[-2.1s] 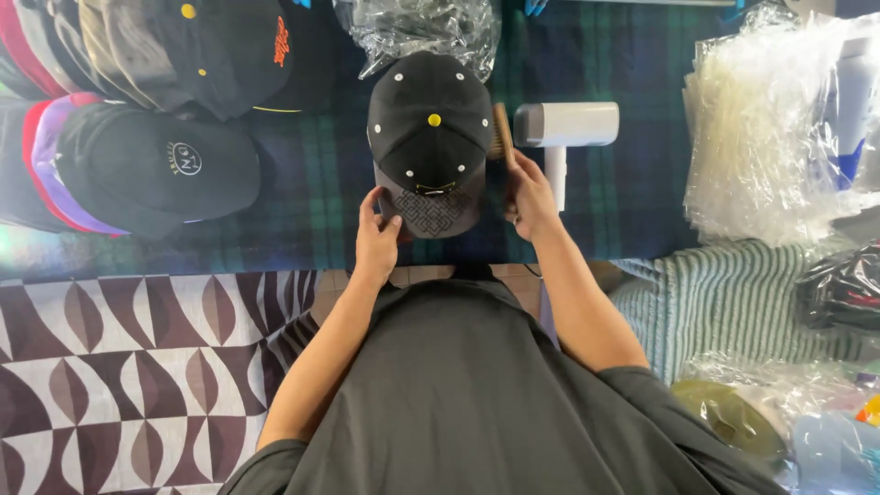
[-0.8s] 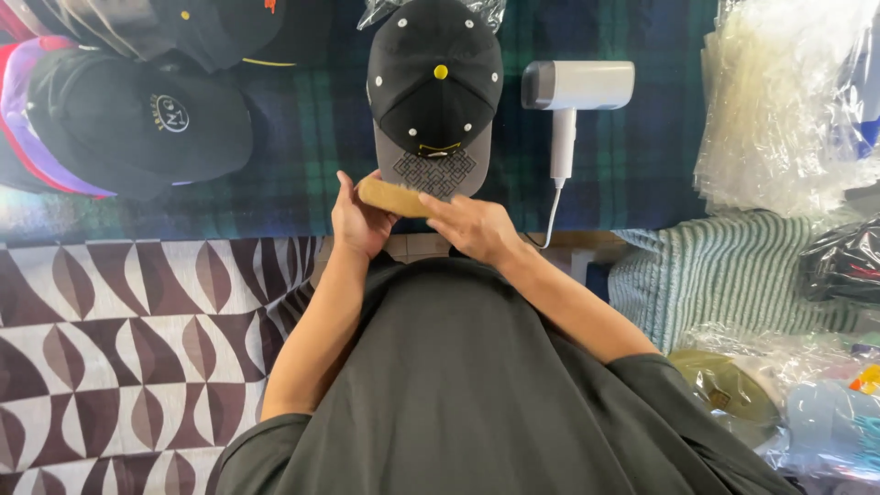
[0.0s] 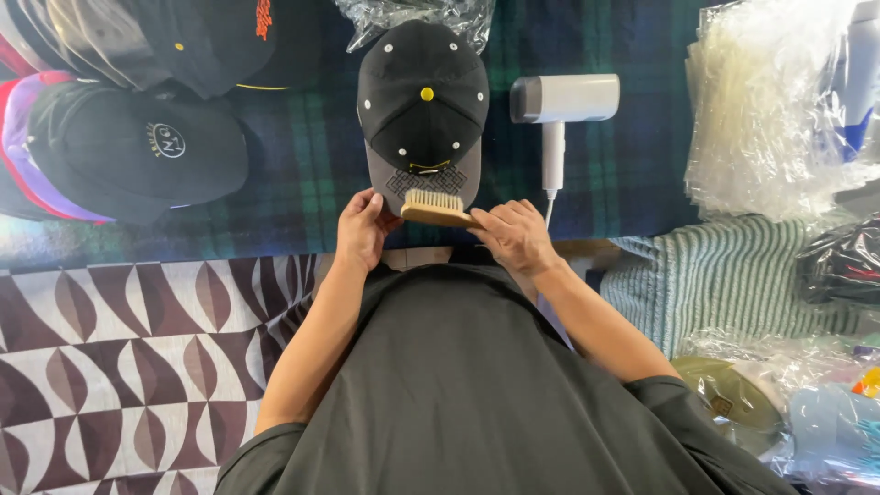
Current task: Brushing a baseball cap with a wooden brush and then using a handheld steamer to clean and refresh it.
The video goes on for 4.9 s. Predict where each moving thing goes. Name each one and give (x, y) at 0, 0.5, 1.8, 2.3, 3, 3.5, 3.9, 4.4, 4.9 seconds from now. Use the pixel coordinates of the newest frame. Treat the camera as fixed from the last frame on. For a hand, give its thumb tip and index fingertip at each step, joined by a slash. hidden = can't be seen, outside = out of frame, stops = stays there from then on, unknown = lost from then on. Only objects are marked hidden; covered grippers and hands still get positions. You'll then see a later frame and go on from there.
wooden brush: (447, 213) (438, 163) (415, 85) (522, 106) (421, 8) (514, 149) (490, 156) (474, 158) (474, 158)
left hand: (377, 195)/(380, 190) (374, 196)/(378, 192) (377, 198)/(382, 194) (375, 197)/(381, 191) (375, 197)/(384, 195) (375, 198)/(380, 195) (375, 189)/(376, 177) (375, 183)/(377, 171) (334, 179)/(332, 159)
right hand: (470, 227)/(473, 216) (464, 189)/(460, 172) (451, 143)/(459, 126) (529, 135)/(521, 144) (484, 45)/(498, 72) (527, 186)/(534, 181) (504, 191)/(518, 170) (478, 171)/(481, 160) (502, 174)/(501, 169)

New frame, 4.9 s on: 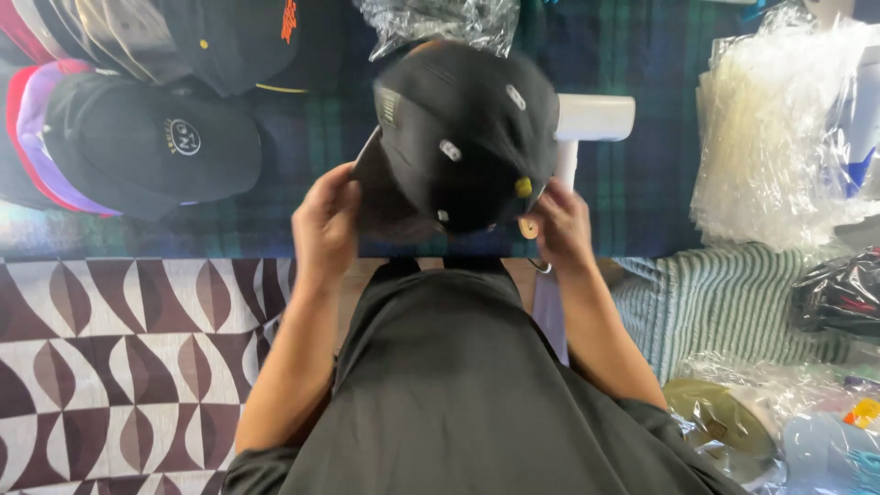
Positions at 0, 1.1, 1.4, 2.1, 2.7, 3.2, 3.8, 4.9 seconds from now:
black baseball cap with grey patterned brim: (461, 140) (452, 92) (448, 93) stops
wooden brush: (528, 226) (528, 226) (528, 226) (528, 226) (528, 226) (528, 226) (528, 226) (521, 197)
left hand: (357, 187)/(356, 167) (396, 46)/(397, 57) (392, 59)/(388, 69) (433, 180)/(402, 170) (394, 177)/(368, 145) (391, 71)/(387, 54) (374, 91)/(385, 77) (408, 203)/(396, 165)
right hand: (521, 191)/(520, 185) (496, 49)/(486, 47) (492, 76)/(489, 60) (473, 177)/(485, 176) (515, 178)/(515, 167) (522, 99)/(507, 85) (524, 112)/(506, 92) (513, 210)/(527, 209)

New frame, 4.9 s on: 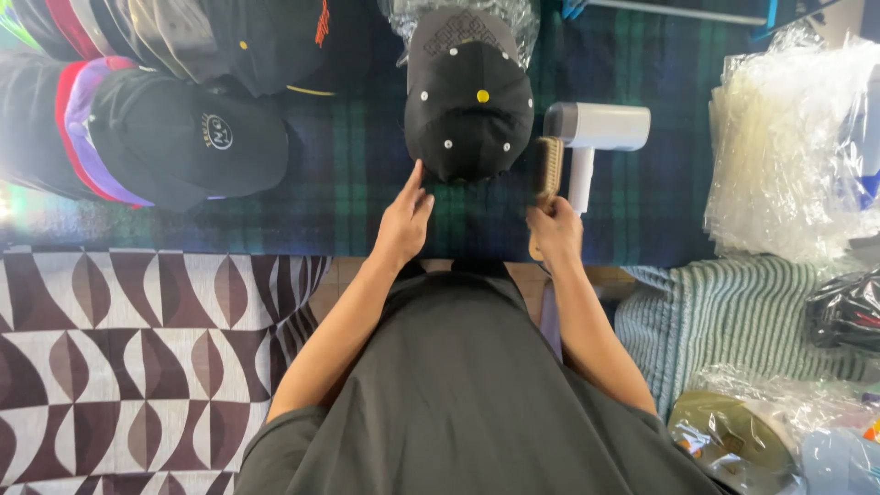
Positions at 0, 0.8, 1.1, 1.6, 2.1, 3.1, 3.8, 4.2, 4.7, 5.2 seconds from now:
wooden brush: (547, 186) (455, 173) (418, 203) (416, 191) (396, 186) (378, 161) (402, 141) (457, 147) (582, 105) (584, 87)
left hand: (428, 200)/(418, 164) (426, 210)/(421, 171) (414, 226)/(426, 225) (423, 215)/(440, 233) (404, 195)/(421, 210) (380, 183)/(381, 202) (405, 166)/(416, 180) (436, 169)/(412, 136) (450, 174)/(419, 135) (449, 174)/(420, 134)
right hand: (528, 213)/(541, 213) (487, 212)/(484, 184) (454, 237)/(449, 217) (477, 219)/(480, 208) (500, 208)/(502, 204) (503, 196)/(506, 194) (451, 228)/(463, 186) (463, 196)/(466, 159) (558, 160)/(561, 142) (559, 140)/(553, 132)

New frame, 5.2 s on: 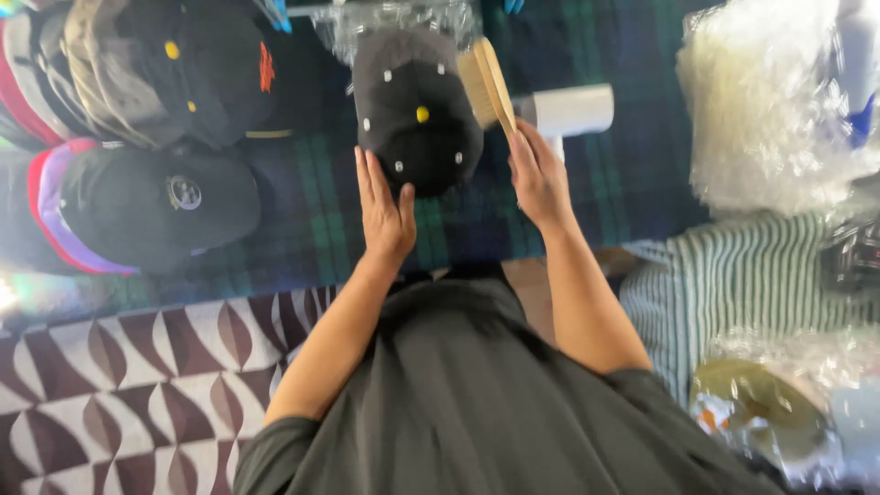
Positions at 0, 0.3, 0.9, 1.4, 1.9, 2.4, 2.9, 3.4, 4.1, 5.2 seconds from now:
wooden brush: (492, 94) (508, 147) (501, 172) (490, 89) (486, 90) (520, 100) (416, 210) (472, 196) (437, 148) (489, 129)
left hand: (409, 187)/(370, 156) (404, 187)/(367, 156) (404, 188)/(365, 156) (395, 189)/(359, 161) (396, 193)/(361, 165) (397, 191)/(359, 162) (372, 183)/(373, 178) (375, 185)/(375, 184) (393, 180)/(365, 152) (398, 181)/(375, 151)
right hand: (511, 133)/(506, 123) (519, 176)/(504, 177) (501, 211)/(486, 212) (510, 130)/(503, 125) (508, 115)/(493, 127) (534, 142)/(541, 131) (452, 228)/(448, 212) (491, 215)/(497, 195) (467, 185)/(471, 171) (510, 152)/(499, 170)

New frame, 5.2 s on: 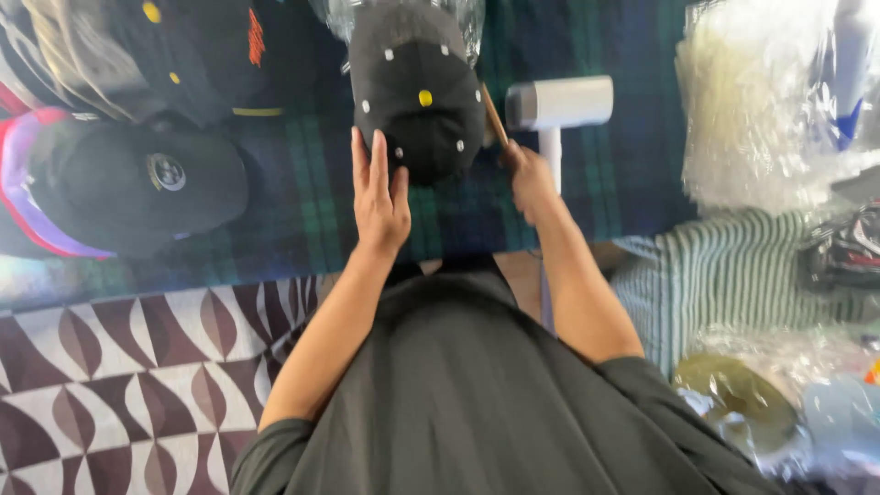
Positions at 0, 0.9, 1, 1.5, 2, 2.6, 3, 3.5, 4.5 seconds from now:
wooden brush: (494, 121) (512, 160) (465, 121) (527, 125) (406, 176) (418, 93) (389, 65) (347, 138) (366, 190)
left hand: (400, 169)/(379, 137) (401, 172)/(383, 140) (401, 171)/(381, 139) (397, 171)/(382, 138) (371, 234)/(375, 207) (406, 119)/(384, 86) (374, 95)/(358, 59) (351, 162)/(327, 137) (373, 203)/(344, 173)
right hand: (514, 146)/(501, 164) (512, 208)/(508, 202) (493, 169)/(489, 163) (532, 167)/(522, 176) (425, 226)/(437, 208) (449, 204)/(455, 187) (486, 173)/(482, 161) (487, 149)/(490, 145) (478, 148)/(495, 127)

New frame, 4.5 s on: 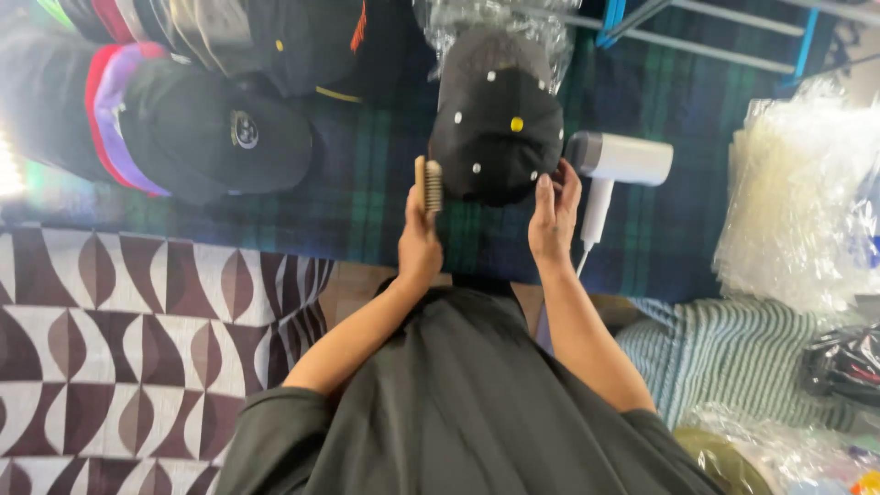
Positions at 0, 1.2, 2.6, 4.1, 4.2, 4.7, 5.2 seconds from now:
wooden brush: (426, 193) (477, 97) (451, 161) (469, 214) (448, 219) (601, 169) (565, 178)
left hand: (431, 206)/(410, 171) (457, 135)/(454, 89) (452, 196)/(437, 164) (370, 185)/(371, 177) (380, 169)/(382, 159) (439, 175)/(435, 143) (447, 174)/(443, 140)
right hand: (543, 178)/(560, 163) (536, 169)/(563, 148) (536, 176)/(561, 157) (479, 244)/(489, 247) (461, 246)/(471, 241) (598, 204)/(603, 197) (564, 216)/(566, 206)

